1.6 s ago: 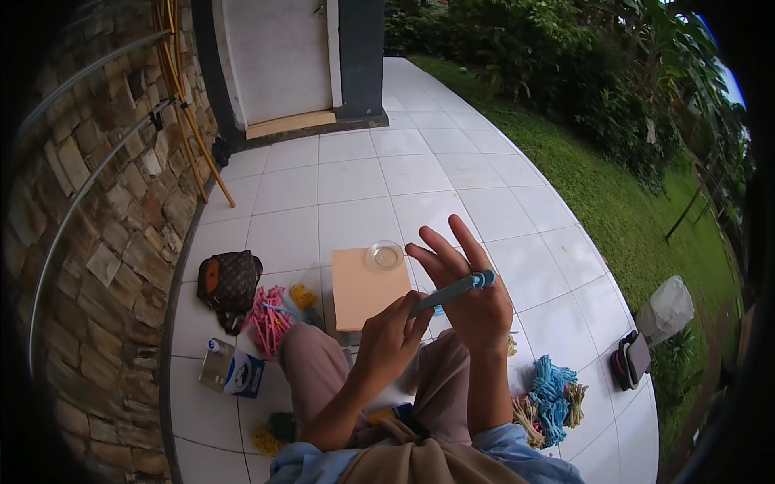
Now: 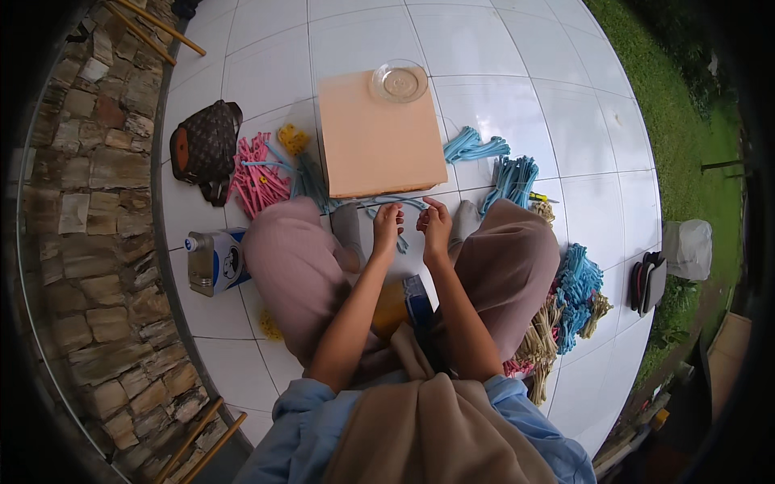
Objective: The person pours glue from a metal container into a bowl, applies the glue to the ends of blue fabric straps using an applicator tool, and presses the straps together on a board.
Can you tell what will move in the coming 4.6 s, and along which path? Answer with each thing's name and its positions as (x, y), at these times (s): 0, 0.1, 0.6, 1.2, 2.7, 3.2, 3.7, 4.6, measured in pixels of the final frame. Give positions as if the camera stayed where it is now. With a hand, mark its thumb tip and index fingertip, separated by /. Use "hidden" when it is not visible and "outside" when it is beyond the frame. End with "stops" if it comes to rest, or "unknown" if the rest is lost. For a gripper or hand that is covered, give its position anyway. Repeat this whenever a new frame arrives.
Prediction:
blue fabric strap with knotted ends: (395, 201) (395, 201) (409, 202) (426, 204) (514, 228) (569, 245) (554, 252) (462, 99)
left hand: (396, 203)/(402, 207) (387, 228)/(388, 228) (390, 232)/(391, 224) (425, 217)/(425, 200) (490, 73)/(470, 45) (399, 129)/(371, 68) (239, 213)/(278, 80) (407, 118)/(401, 102)
right hand: (429, 205)/(422, 198) (410, 227)/(406, 223) (413, 250)/(411, 238) (433, 199)/(466, 177) (480, 185)/(516, 129) (544, 153)/(558, 135) (534, 131)/(552, 105) (472, 125)/(477, 93)

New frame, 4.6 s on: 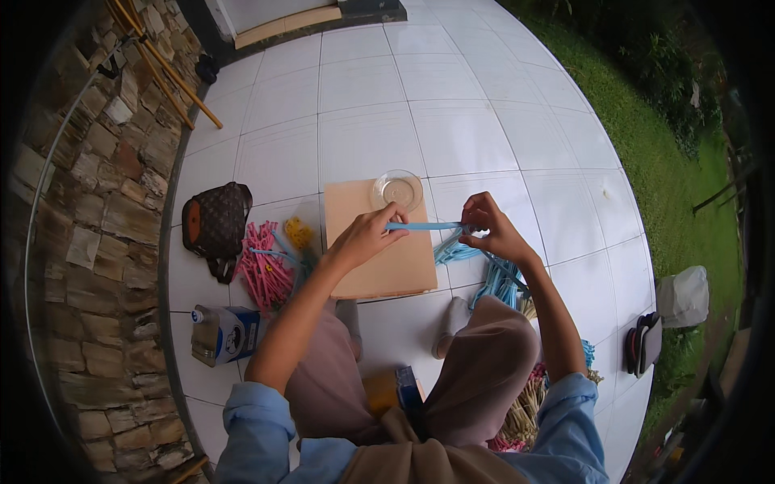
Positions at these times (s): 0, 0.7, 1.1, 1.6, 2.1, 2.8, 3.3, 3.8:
blue fabric strap with knotted ends: (451, 225) (426, 225) (426, 227) (424, 226) (422, 226) (422, 226) (426, 230) (416, 206)
left hand: (405, 234)/(401, 219) (383, 237)/(398, 228) (383, 238)/(397, 228) (385, 240)/(402, 228) (386, 237)/(406, 225) (388, 238)/(406, 226) (388, 240)/(402, 228) (357, 217)/(351, 211)
right hand: (462, 239)/(467, 209) (433, 238)/(442, 217) (430, 245)/(441, 222) (432, 250)/(425, 226) (429, 246)/(415, 226) (430, 244)/(418, 225) (442, 234)/(439, 218) (449, 205)/(467, 173)

